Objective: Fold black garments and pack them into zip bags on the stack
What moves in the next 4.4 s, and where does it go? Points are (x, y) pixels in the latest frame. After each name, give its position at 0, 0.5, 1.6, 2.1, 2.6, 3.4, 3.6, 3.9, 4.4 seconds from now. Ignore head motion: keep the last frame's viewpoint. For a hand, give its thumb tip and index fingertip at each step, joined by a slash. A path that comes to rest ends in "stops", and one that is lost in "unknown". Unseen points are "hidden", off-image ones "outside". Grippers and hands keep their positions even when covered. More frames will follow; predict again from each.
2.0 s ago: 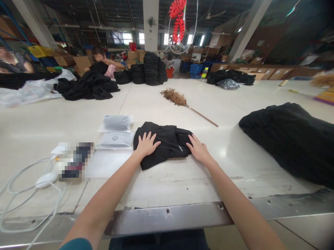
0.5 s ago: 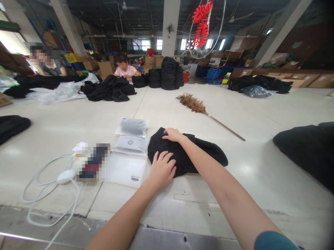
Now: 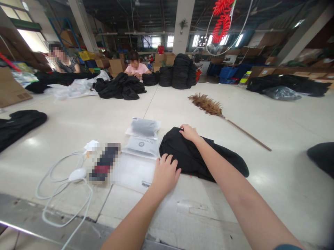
black shorts with white logo: (194, 154) (195, 162) (202, 160) stops
frosted zip bag: (142, 146) (142, 146) (138, 147) (167, 175) (187, 203) (183, 201) (187, 203) (180, 206) (175, 208)
black shorts with white logo: hidden hidden hidden hidden hidden hidden hidden (185, 222) (187, 236)
left hand: (180, 169)/(178, 163) (189, 175)/(181, 176) (144, 189)/(141, 171) (139, 172)/(141, 165) (168, 201)/(170, 195) (156, 195)/(158, 195) (158, 197)/(159, 197) (159, 201)/(160, 196) (172, 223)/(170, 193)
right hand: (181, 130)/(180, 128) (206, 148)/(206, 142) (144, 157)/(142, 156) (187, 163)/(185, 165) (204, 205)/(202, 198) (215, 198)/(213, 202) (228, 205)/(224, 206) (196, 204)/(193, 203) (186, 226)/(186, 206)

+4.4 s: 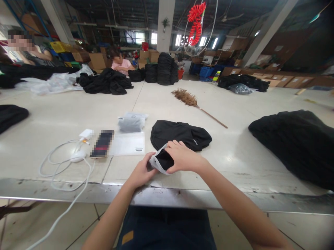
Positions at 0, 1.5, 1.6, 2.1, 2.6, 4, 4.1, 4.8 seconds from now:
frosted zip bag: (161, 162) (164, 154) (164, 155) (162, 159) (155, 165) (129, 143) (129, 142) (126, 142)
black shorts with white logo: (165, 159) (183, 132) (183, 132) (183, 132) (183, 132) (187, 131) (186, 132) (172, 152)
left hand: (159, 169)/(157, 154) (155, 163)/(154, 156) (153, 161)/(152, 154) (144, 145)/(139, 143) (142, 153)/(145, 152) (140, 147)/(136, 139) (140, 146)/(137, 138) (153, 143)/(158, 140)
right hand: (167, 168)/(167, 157) (185, 138)/(182, 137) (182, 143)/(180, 141) (179, 154)/(181, 155) (165, 151)/(166, 141) (191, 130)/(192, 130) (195, 128)/(195, 128) (195, 142)/(192, 143)

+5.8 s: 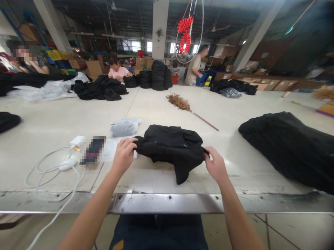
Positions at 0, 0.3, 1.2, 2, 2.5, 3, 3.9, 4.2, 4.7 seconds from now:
black shorts with white logo: (171, 156) (163, 164) (152, 141) (174, 147) (173, 147) (169, 139) (172, 139) (172, 140) (173, 137)
left hand: (132, 150)/(137, 151) (125, 160)/(128, 156) (139, 149)/(139, 146) (161, 125)/(159, 120) (153, 136)/(150, 135) (151, 118)/(151, 116) (169, 149)/(166, 141) (163, 152)/(163, 145) (131, 150)/(129, 143)
right hand: (204, 156)/(201, 155) (197, 175)/(199, 175) (166, 120)/(168, 115) (199, 130)/(204, 125) (184, 130)/(183, 126) (181, 124)/(181, 124) (186, 143)/(185, 135) (176, 151)/(178, 143) (130, 131)/(130, 126)

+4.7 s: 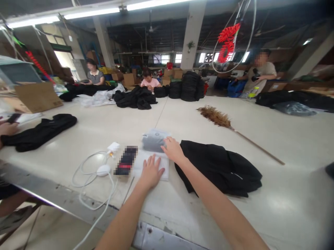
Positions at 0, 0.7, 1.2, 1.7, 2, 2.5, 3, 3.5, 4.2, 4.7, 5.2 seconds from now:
frosted zip bag: (156, 142) (154, 142) (159, 139) (200, 189) (209, 195) (199, 183) (197, 183) (196, 185) (201, 185) (197, 186) (194, 190)
left hand: (162, 168)/(160, 158) (164, 171)/(160, 159) (163, 171)/(160, 160) (180, 175)/(186, 166) (188, 193)/(201, 188) (178, 170)/(180, 174) (182, 166)/(181, 168) (218, 178)/(219, 175) (176, 168)/(177, 171) (180, 174)/(179, 171) (190, 192)/(186, 174)
right hand: (163, 147)/(163, 141) (158, 142)/(160, 139) (165, 140)/(165, 142) (212, 181)/(215, 186) (211, 181)/(212, 185) (227, 182)/(217, 175) (221, 178)/(219, 178) (224, 181)/(218, 180) (232, 180)/(226, 183) (212, 182)/(207, 179) (200, 180)/(195, 185)

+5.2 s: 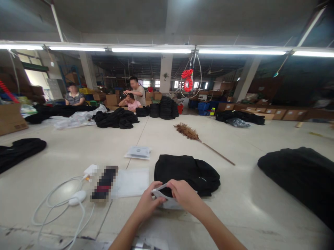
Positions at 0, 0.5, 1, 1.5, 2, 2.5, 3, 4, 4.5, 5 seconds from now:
frosted zip bag: (168, 197) (167, 196) (171, 193) (151, 180) (136, 179) (131, 179) (133, 179) (132, 179) (132, 179) (129, 180)
black shorts with white logo: (166, 192) (162, 196) (172, 173) (178, 167) (176, 170) (176, 170) (176, 170) (174, 171) (178, 168) (177, 177)
left hand: (164, 198)/(161, 184) (168, 212)/(166, 188) (164, 194)/(164, 194) (146, 186)/(147, 181) (131, 183)/(131, 177) (124, 179)/(122, 166) (144, 185)/(139, 173) unknown
right hand: (170, 185)/(167, 191) (169, 194)/(166, 190) (170, 182)/(170, 171) (181, 165)/(179, 159) (155, 168)/(155, 169) (146, 167)/(144, 167) (148, 169)/(145, 169) (161, 165)/(160, 158) (182, 163)/(178, 159) (189, 162)/(186, 158)

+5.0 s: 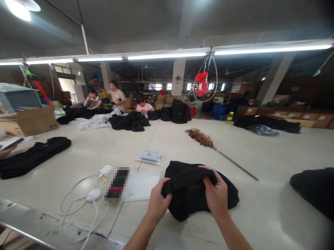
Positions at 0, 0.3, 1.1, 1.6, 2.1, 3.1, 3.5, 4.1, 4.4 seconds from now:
black shorts with white logo: (188, 187) (186, 198) (184, 207) (186, 207) (183, 184) (183, 212) (183, 207) (198, 185) (196, 185)
left hand: (168, 192)/(170, 179) (162, 182)/(164, 181) (168, 190)/(169, 180) (174, 172)/(177, 168) (164, 176)/(163, 175) (181, 205)/(179, 187) (163, 187)/(159, 190) (184, 160)/(183, 154) (197, 200)/(191, 183)
right hand: (202, 174)/(199, 169) (212, 190)/(209, 187) (185, 184)/(179, 180) (177, 181)/(174, 174) (193, 160)/(192, 158) (204, 190)/(203, 188) (216, 184)/(212, 186) (226, 162)/(223, 160) (215, 181)/(213, 176)

